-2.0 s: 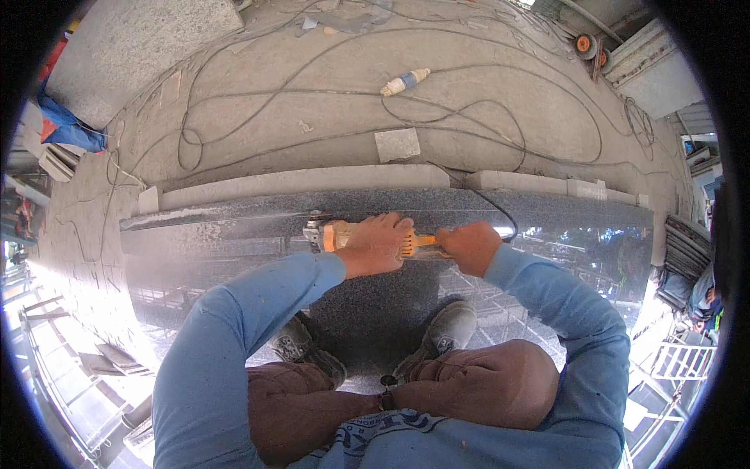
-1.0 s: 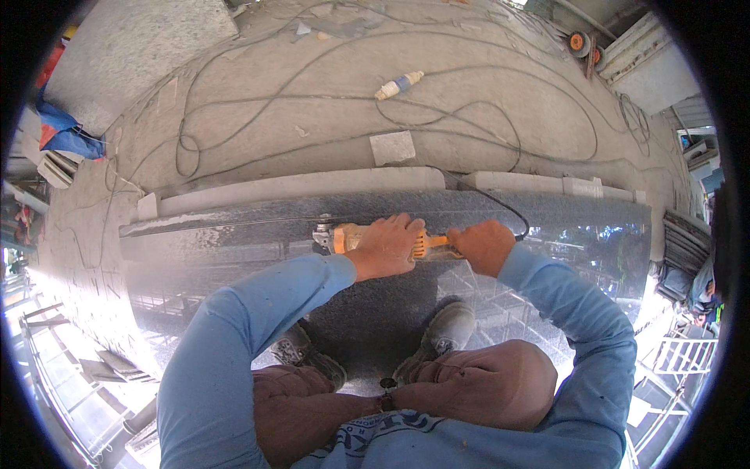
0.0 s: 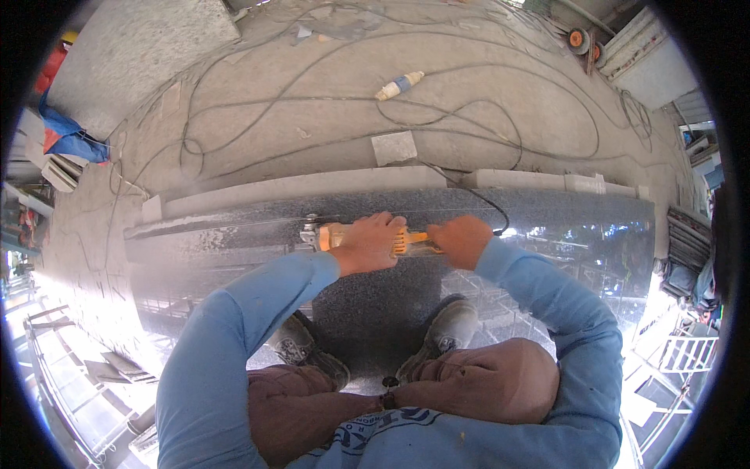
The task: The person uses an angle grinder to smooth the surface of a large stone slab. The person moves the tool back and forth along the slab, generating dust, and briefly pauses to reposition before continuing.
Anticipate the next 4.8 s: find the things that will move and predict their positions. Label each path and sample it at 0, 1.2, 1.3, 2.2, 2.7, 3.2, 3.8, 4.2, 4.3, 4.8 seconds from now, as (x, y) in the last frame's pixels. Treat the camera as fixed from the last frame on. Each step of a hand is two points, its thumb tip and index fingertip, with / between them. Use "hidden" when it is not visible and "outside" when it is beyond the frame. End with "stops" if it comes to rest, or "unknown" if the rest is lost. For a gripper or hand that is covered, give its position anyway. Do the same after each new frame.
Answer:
orange angle grinder: (363, 239) (358, 238) (358, 238) (376, 239) (363, 238) (389, 239) (373, 239) (370, 238) (377, 238) (390, 238)
left hand: (393, 258)/(400, 222) (386, 255)/(394, 224) (386, 256)/(394, 223) (406, 259)/(414, 224) (391, 255)/(398, 223) (418, 258)/(428, 223) (401, 257)/(409, 224) (398, 257)/(406, 224) (405, 257)/(413, 224) (418, 258)/(427, 224)
right hand: (445, 246)/(440, 237) (440, 245)/(433, 235) (440, 246)/(433, 235) (458, 247)/(455, 239) (441, 244)/(436, 236) (471, 247)/(468, 238) (452, 246)/(448, 239) (447, 245)/(446, 238) (455, 246)/(453, 238) (471, 247)/(468, 239)

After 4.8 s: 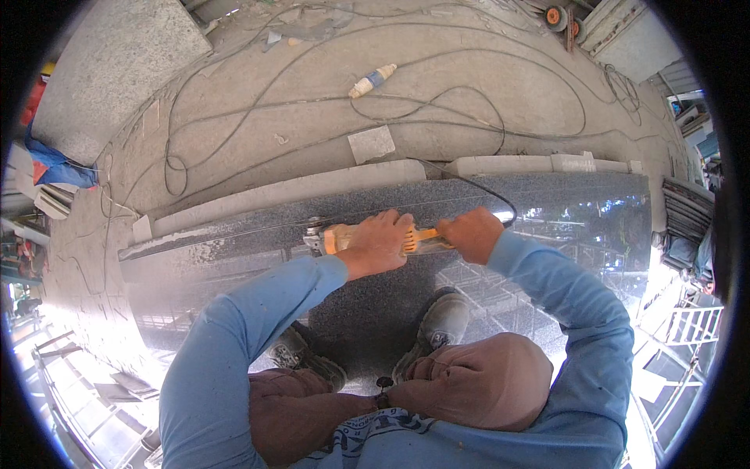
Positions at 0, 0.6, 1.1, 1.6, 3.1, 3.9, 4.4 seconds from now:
orange angle grinder: (370, 238) (348, 240) (372, 239) (369, 239) (366, 238) (377, 237) (374, 236)
left hand: (401, 255)/(407, 220) (378, 256)/(383, 221) (404, 254)/(410, 219) (401, 255)/(406, 220) (398, 255)/(403, 220) (409, 254)/(415, 219) (406, 254)/(411, 219)
right hand: (454, 240)/(450, 232) (429, 238)/(425, 231) (456, 239)/(452, 231) (452, 239)/(449, 231) (448, 238)/(446, 232) (463, 239)/(457, 229) (458, 238)/(454, 230)

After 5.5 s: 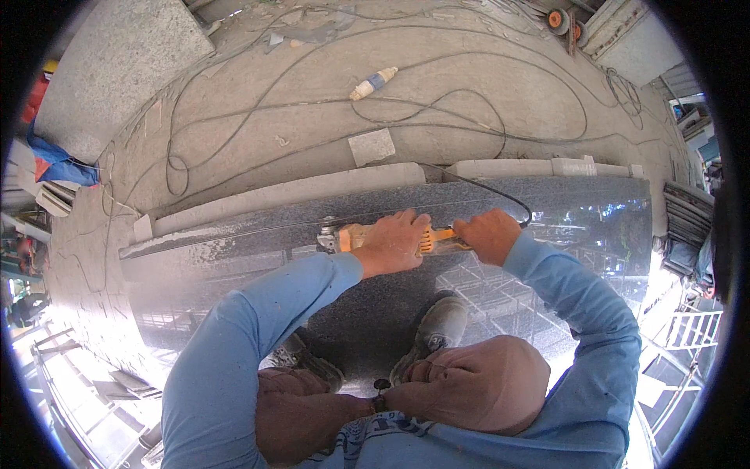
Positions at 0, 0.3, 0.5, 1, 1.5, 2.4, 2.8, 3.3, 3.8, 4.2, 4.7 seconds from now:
orange angle grinder: (386, 238) (380, 239) (372, 239) (363, 239) (388, 236) (368, 244) (389, 236) (386, 237) (366, 238) (382, 237) (389, 237)
left hand: (417, 257)/(423, 220) (411, 257)/(417, 220) (404, 256)/(409, 221) (395, 256)/(400, 221) (420, 254)/(426, 218) (399, 260)/(404, 226) (421, 256)/(427, 219) (418, 256)/(424, 220) (397, 254)/(402, 222) (414, 255)/(421, 220) (422, 255)/(428, 219)
right hand: (472, 241)/(466, 231) (465, 242)/(460, 233) (456, 241)/(450, 233) (445, 240)/(440, 233) (474, 240)/(467, 229) (449, 244)/(443, 235) (474, 240)/(469, 230) (470, 239)/(464, 231) (448, 240)/(442, 231) (467, 239)/(461, 230) (474, 240)/(469, 231)

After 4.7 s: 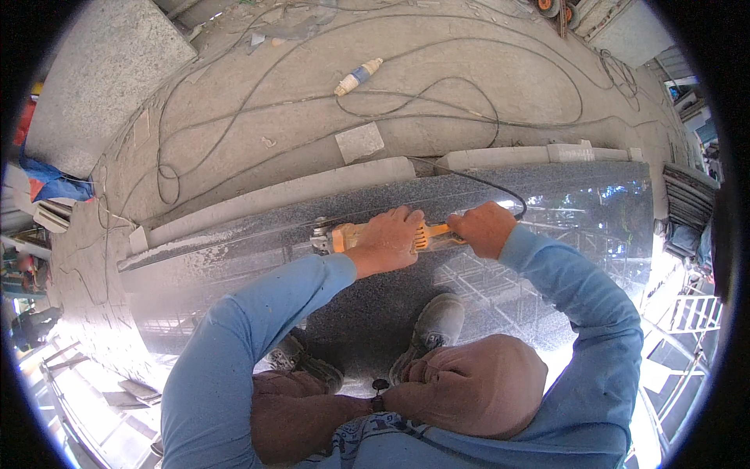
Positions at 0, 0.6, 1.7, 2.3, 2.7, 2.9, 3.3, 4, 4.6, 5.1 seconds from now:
orange angle grinder: (379, 236) (360, 237) (373, 236) (372, 236) (386, 235) (383, 236) (373, 234) (363, 227) (282, 243) (212, 262)
left hand: (414, 253)/(418, 216) (392, 252)/(397, 218) (407, 253)/(410, 217) (405, 251)/(410, 217) (421, 253)/(425, 215) (417, 253)/(422, 216) (408, 254)/(412, 217) (387, 250)/(392, 213) (311, 257)/(309, 228) (234, 273)/(231, 244)
right hand: (468, 235)/(461, 226) (445, 236)/(437, 226) (459, 235)/(452, 226) (459, 236)/(449, 224) (475, 234)/(467, 223) (472, 236)/(463, 226) (457, 233)/(452, 225) (437, 227)/(433, 217) (344, 241)/(344, 233) (263, 263)/(255, 248)

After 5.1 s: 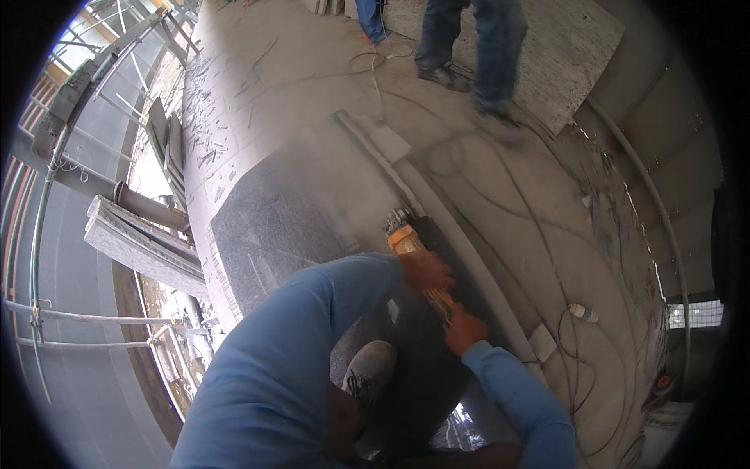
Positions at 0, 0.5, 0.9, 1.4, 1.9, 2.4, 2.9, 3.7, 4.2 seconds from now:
orange angle grinder: (421, 265) (385, 210) (369, 190) (361, 172) (392, 285) (353, 212) (331, 157) (418, 284) (459, 335)
left hand: (420, 295)/(449, 284) (383, 236)/(411, 226) (376, 205)/(394, 197) (374, 192)/(386, 185) (403, 321)/(416, 310) (357, 244)/(353, 222) (335, 253)/(317, 237) (310, 270)/(297, 267) (428, 391)/(429, 378)
right hand: (447, 327)/(457, 314) (412, 268)/(421, 254) (395, 240)/(404, 226) (381, 230)/(393, 220) (401, 353)/(407, 343) (357, 269)/(364, 259) (328, 193)/(335, 191) (426, 349)/(430, 331) (463, 402)/(469, 384)

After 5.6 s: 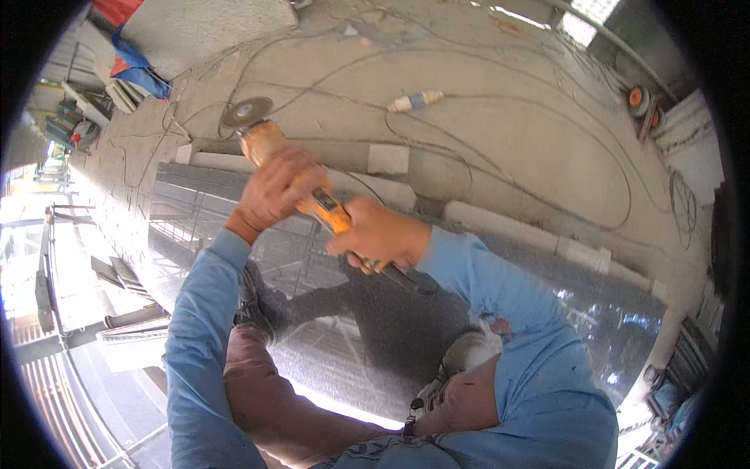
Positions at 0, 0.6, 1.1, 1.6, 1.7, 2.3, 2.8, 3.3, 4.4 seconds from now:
orange angle grinder: (295, 182) (290, 189) (333, 191) (360, 219) (362, 223) (363, 249) (364, 248) (358, 246) (364, 249)
left hand: (315, 193)/(326, 170) (295, 209)/(315, 181) (350, 200)/(361, 177) (390, 232)/(399, 219) (389, 237)/(398, 224) (387, 260)/(397, 248) (389, 260)/(401, 247) (380, 260)/(394, 244) (385, 269)/(403, 247)
right hand: (333, 249)/(341, 243) (391, 247)/(377, 254) (639, 248)/(650, 218) (435, 267)/(438, 243) (434, 267)/(436, 248) (429, 281)/(430, 269) (431, 282)/(433, 270) (424, 278)/(423, 267) (430, 284)/(431, 273)

